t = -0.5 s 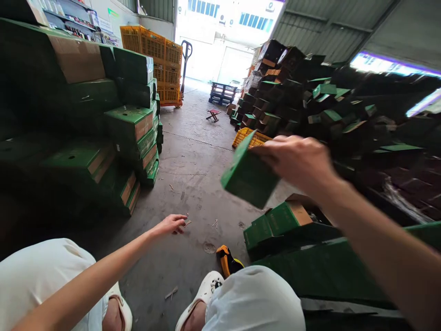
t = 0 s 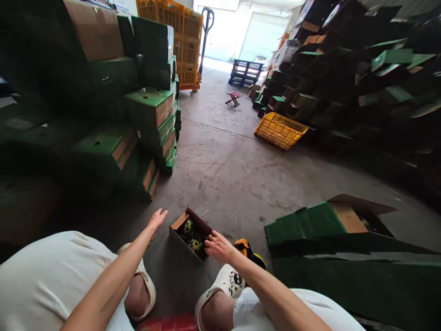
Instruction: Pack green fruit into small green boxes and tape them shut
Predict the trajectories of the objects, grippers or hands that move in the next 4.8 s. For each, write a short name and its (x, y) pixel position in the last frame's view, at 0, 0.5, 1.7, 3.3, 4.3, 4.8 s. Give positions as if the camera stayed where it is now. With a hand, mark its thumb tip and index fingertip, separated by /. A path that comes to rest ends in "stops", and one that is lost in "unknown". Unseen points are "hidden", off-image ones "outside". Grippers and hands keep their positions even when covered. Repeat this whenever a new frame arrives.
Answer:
small green cardboard box: (192, 234) (193, 238) (191, 242) (188, 242) (195, 242) (194, 249)
green fruit with dark markings: hidden hidden (200, 235) (202, 242) (183, 234) (184, 237)
left hand: (170, 210)/(166, 209) (177, 230)/(178, 225) (190, 239)/(188, 234) (186, 234)/(191, 230) (177, 234)/(181, 228) (177, 237)/(183, 233)
right hand: (210, 253)/(210, 261) (193, 240)/(190, 230) (204, 233)/(202, 230) (204, 243)/(200, 231) (186, 239)/(178, 232) (182, 249)/(179, 246)

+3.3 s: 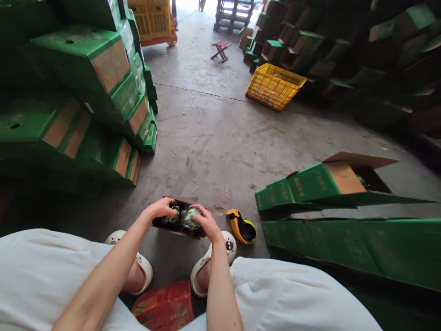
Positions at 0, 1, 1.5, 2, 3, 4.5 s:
small green cardboard box: (179, 220) (187, 218) (187, 224) (188, 224) (184, 226) (185, 229)
green fruit with dark markings: (191, 219) (172, 213) (174, 215) (173, 214) hidden hidden
left hand: (174, 214)/(180, 208) (165, 215)/(169, 208) (166, 218)/(172, 212) (168, 218)/(173, 209) (172, 213)/(174, 213) (166, 225)/(170, 218)
right hand: (193, 219)/(189, 209) (176, 217)/(167, 212) (173, 226)/(171, 224) (170, 229)/(171, 220) (187, 221)/(184, 218) (185, 223)/(181, 221)

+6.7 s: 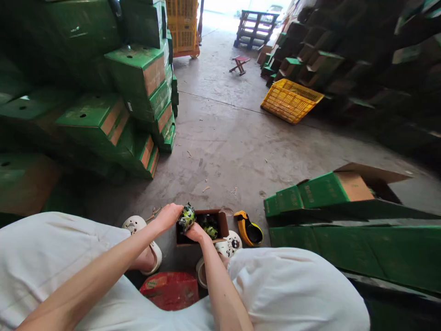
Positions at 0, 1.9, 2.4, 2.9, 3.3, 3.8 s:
left hand: (179, 211)/(180, 215) (185, 227)/(187, 225) (184, 224)/(188, 225) (186, 227)/(189, 225) (185, 227)/(188, 227) (191, 232)/(193, 231)
right hand: (183, 231)/(179, 228) (209, 222)/(208, 220) (204, 220)/(204, 219) (201, 225)/(199, 223) (206, 224)/(203, 223) (211, 228)/(207, 220)

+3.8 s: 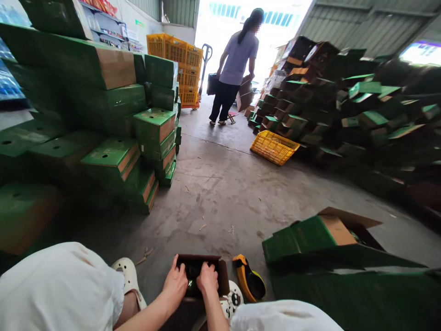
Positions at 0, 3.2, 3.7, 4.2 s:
small green cardboard box: (199, 280) (187, 248) stops
left hand: (183, 281)/(185, 280) (192, 260)/(195, 251) stops
right hand: (205, 275)/(200, 265) (206, 249)/(206, 249) stops

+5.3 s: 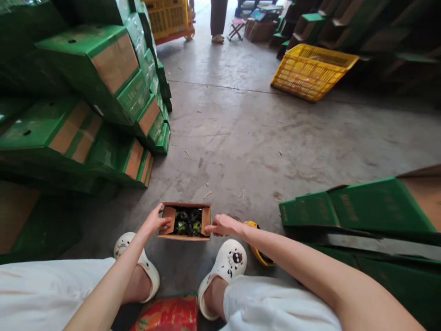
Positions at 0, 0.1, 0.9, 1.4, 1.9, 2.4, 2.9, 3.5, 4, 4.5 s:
yellow and black tape dispenser: (260, 248) (260, 248) (260, 248) (260, 248) (260, 248) (260, 248) (260, 248) (260, 243) (255, 231) (182, 218)

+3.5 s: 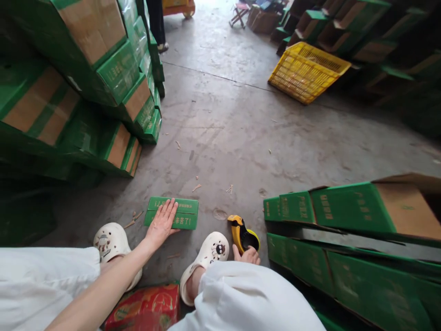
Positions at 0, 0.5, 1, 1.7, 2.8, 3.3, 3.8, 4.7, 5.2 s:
yellow and black tape dispenser: (243, 235) (237, 223) (155, 206) (152, 209) (144, 211) (144, 211) (147, 208) (145, 202) (149, 205)
left hand: (177, 225)/(178, 203) (178, 226)/(178, 200) (178, 226)/(180, 204) (170, 224)/(173, 206) (154, 201)/(155, 204) (139, 197)/(140, 199) (131, 199)/(132, 203) (151, 206)/(149, 202) (151, 209)/(150, 187)
right hand: (237, 242)/(247, 244) (236, 222)/(240, 230) (169, 209)/(181, 212) (167, 209)/(182, 209) stops

